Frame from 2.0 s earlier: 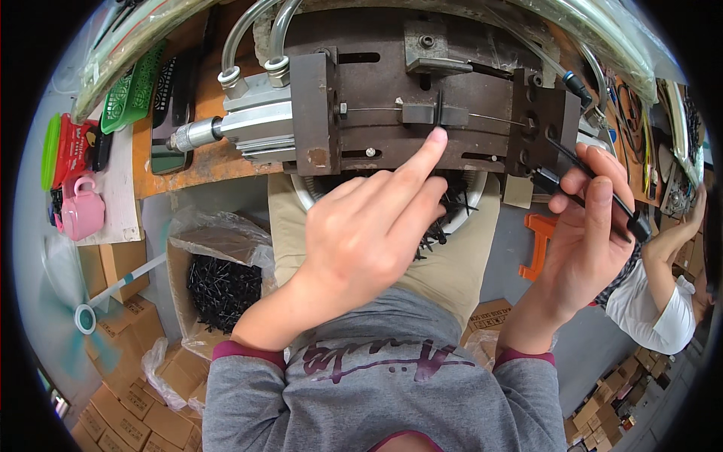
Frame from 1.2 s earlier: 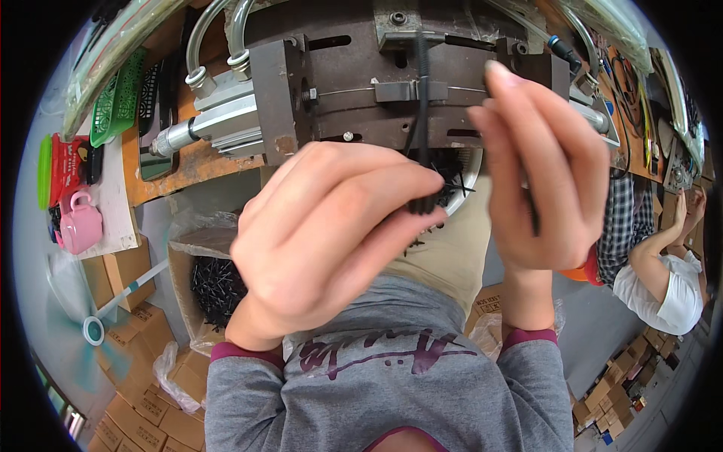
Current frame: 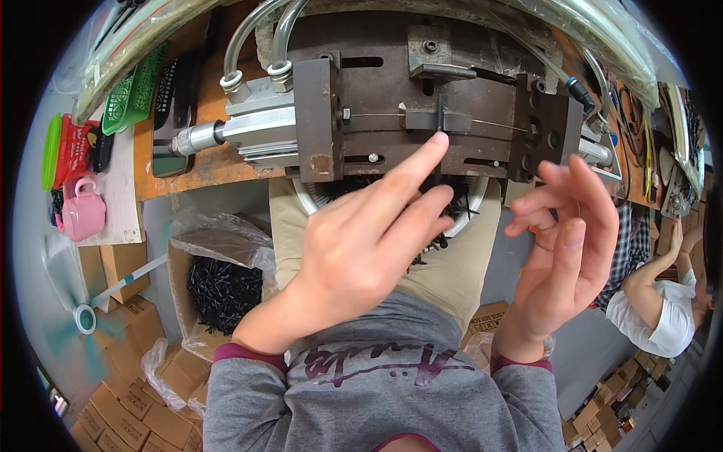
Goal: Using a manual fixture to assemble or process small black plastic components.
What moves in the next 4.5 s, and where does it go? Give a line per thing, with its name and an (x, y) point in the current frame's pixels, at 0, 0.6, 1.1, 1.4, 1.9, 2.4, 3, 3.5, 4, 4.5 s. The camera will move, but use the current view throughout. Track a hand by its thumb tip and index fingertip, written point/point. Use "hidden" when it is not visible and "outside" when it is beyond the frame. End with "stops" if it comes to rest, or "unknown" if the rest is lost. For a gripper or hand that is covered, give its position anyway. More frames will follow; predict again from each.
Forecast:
black plastic stem with cap: hidden hidden hidden hidden (370, 211) (380, 257) (418, 289) (424, 300) (427, 260) hidden
left hand: (438, 219)/(443, 190) (409, 233)/(404, 214) (363, 201)/(365, 188) (365, 200)/(368, 188) (377, 230)/(377, 217) (383, 268)/(386, 246) (383, 305)/(394, 288) (393, 326)/(403, 314) (399, 287)/(399, 276) (373, 252)/(403, 206)
right hand: (578, 223)/(570, 154) (517, 242)/(498, 225) (501, 241)/(482, 229) (492, 237)/(473, 226) (455, 237)/(449, 226) (431, 268)/(433, 245) (462, 271)/(472, 243) (449, 294)/(456, 268) (445, 257)/(430, 252) (419, 260)/(399, 231)

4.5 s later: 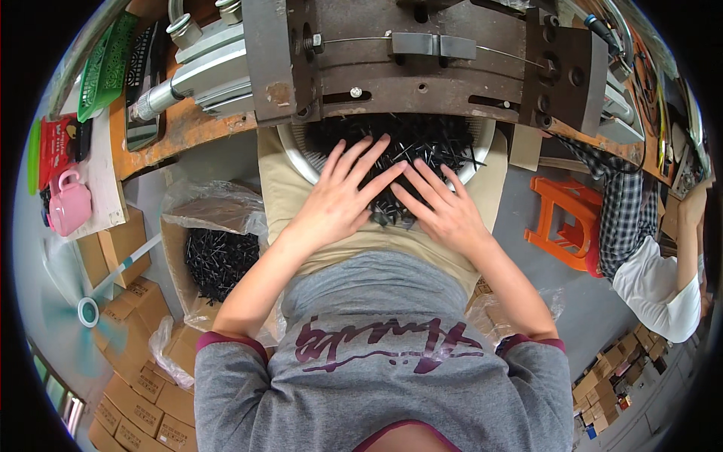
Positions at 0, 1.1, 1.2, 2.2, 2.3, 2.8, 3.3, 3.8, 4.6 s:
bunch of black plastic stems: hidden hidden hidden hidden hidden hidden hidden (603, 214) (588, 209)
left hand: (370, 209)/(400, 157) (340, 183)/(335, 137) (343, 185)/(343, 138) (403, 237)/(431, 218) (405, 241)/(433, 216) (413, 248)/(436, 213) (424, 121)/outside (433, 184)/(450, 129) (435, 160)/(441, 117)
right hand: (420, 218)/(397, 186) (441, 203)/(430, 167) (442, 203)/(433, 168) unknown

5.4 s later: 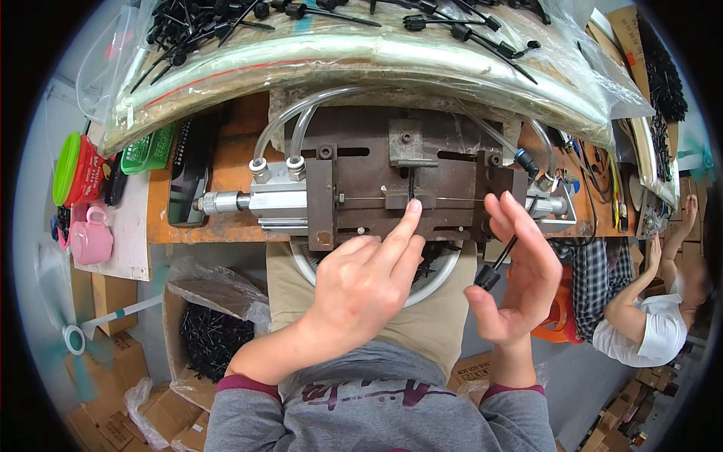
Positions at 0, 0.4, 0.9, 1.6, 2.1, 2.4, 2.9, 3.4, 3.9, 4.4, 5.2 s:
black plastic stem with cap: (506, 249) (446, 223) (408, 197) hidden hidden hidden hidden hidden hidden hidden hidden
black plastic stem with cap: (441, 21) (441, 21) (448, 15) (411, 201) (413, 194) (413, 195) hidden hidden hidden hidden hidden
bunch of black plastic stems: hidden hidden (486, 45) (462, 37) (518, 17) (457, 231) (539, 227) (478, 236) hidden hidden hidden
black plastic stem with cap: hidden hidden hidden hidden hidden hidden hidden hidden (412, 200) (409, 223) hidden
black plastic stem with cap: hidden hidden hidden hidden hidden hidden hidden hidden (525, 223) (432, 215) hidden
left hand: (408, 264)/(410, 244) (426, 183)/(435, 160) (418, 18)/(422, 6) (406, 272)/(410, 250) (408, 264)/(408, 243) (416, 291)/(424, 217) (404, 271)/(407, 251) (422, 306)/(445, 282) (403, 262)/(412, 239) (312, 35)/(333, 6) (401, 252)/(409, 200)
right hand: (452, 293)/(503, 227) (433, 269)/(446, 251) (417, 261)/(416, 249) (480, 40)/(467, 21) (494, 27)/(490, 10) (466, 233)/(450, 196) (514, 221)/(516, 199) (454, 250)/(447, 239) (581, 228)/(501, 192) (427, 270)/(433, 250) (546, 44)/(539, 18)

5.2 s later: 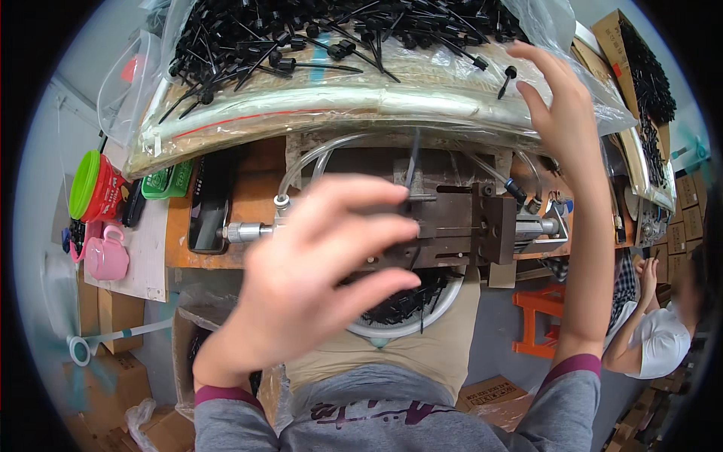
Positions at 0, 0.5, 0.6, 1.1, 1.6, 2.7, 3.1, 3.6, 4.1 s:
black plastic stem with cap: (411, 175) (410, 227) (414, 227) (411, 256) hidden hidden hidden hidden hidden
black plastic stem with cap: (506, 81) (500, 80) (505, 113) (431, 245) (408, 228) hidden hidden hidden hidden
black plastic stem with cap: hidden hidden hidden hidden (317, 31) (412, 230) (410, 227) hidden hidden
bunch of black plastic stems: hidden hidden hidden hidden hidden (448, 43) (507, 15) (440, 244) (510, 233)
left hand: (402, 275)/(406, 230) (407, 286)/(409, 267) (409, 287)/(412, 268) (315, 64)/(319, 49) (307, 57)/(307, 49) (412, 290)/(411, 272) (415, 296)/(418, 264) (414, 271)/(427, 218) (390, 304)/(394, 256)
right hand: (525, 76)/(517, 51) (502, 102)/(499, 79) (514, 144)/(512, 112) (433, 291)/(434, 275) (418, 288)/(416, 260) (433, 54)/(428, 35) (484, 7)/(481, 29) (441, 253)/(438, 241) (504, 239)/(488, 220)

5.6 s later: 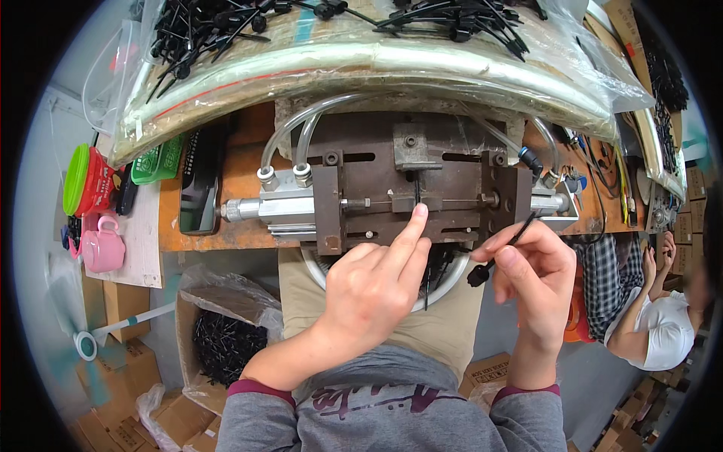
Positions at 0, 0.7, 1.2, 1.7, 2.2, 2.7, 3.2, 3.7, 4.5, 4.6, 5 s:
bunch of black plastic stems: hidden (415, 17) outside (511, 25) (540, 253) (545, 250) (514, 261) (532, 237) (519, 246) (514, 247) (520, 252)
black plastic stem with cap: hidden hidden hidden hidden (391, 183) (419, 212) (417, 214) hidden hidden hidden hidden
black plastic stem with cap: hidden hidden hidden hidden hidden hidden (464, 285) (418, 208) hidden hidden hidden
left hand: (411, 267)/(417, 242) (416, 271)/(418, 254) (422, 267)/(420, 242) (425, 130)/(413, 54) (429, 238)/(428, 183) (411, 273)/(419, 251) (441, 319)/(458, 277) (413, 272)/(417, 251) (415, 284)/(417, 260) (413, 272)/(415, 252) (427, 280)/(432, 249)
right hand: (498, 246)/(493, 241) (437, 13)/(430, 4) outside outside (519, 257)/(520, 236) (551, 242)/(540, 231) (521, 246)/(502, 251) (530, 230)/(516, 220) (505, 239)/(499, 234) (502, 244)/(495, 235) (527, 245)/(503, 254)

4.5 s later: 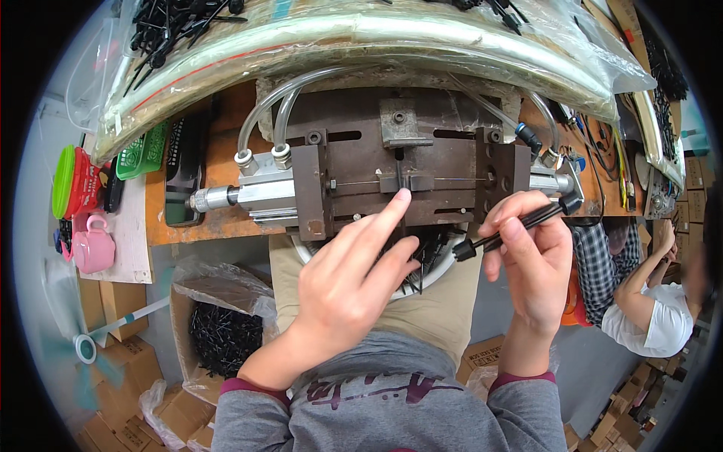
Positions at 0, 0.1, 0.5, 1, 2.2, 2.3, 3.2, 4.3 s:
bunch of black plastic stems: (517, 228) (512, 230) (519, 235) (538, 224) hidden hidden hidden hidden
black plastic stem with cap: hidden hidden hidden hidden outside outside (407, 184) hidden
bunch of black plastic stems: hidden hidden hidden hidden hidden hidden outside (495, 164)
left hand: (407, 269)/(408, 244) (404, 256)/(406, 236) (420, 265)/(424, 232) (411, 267)/(411, 243) outside outside (402, 272)/(408, 242) (426, 248)/(437, 196)
right hand: (502, 221)/(495, 215) (499, 226)/(491, 217) (526, 227)/(500, 237) (530, 227)/(508, 182) (416, 246)/(421, 228) (417, 245)/(423, 225) (481, 11)/outside (461, 178)/(447, 166)

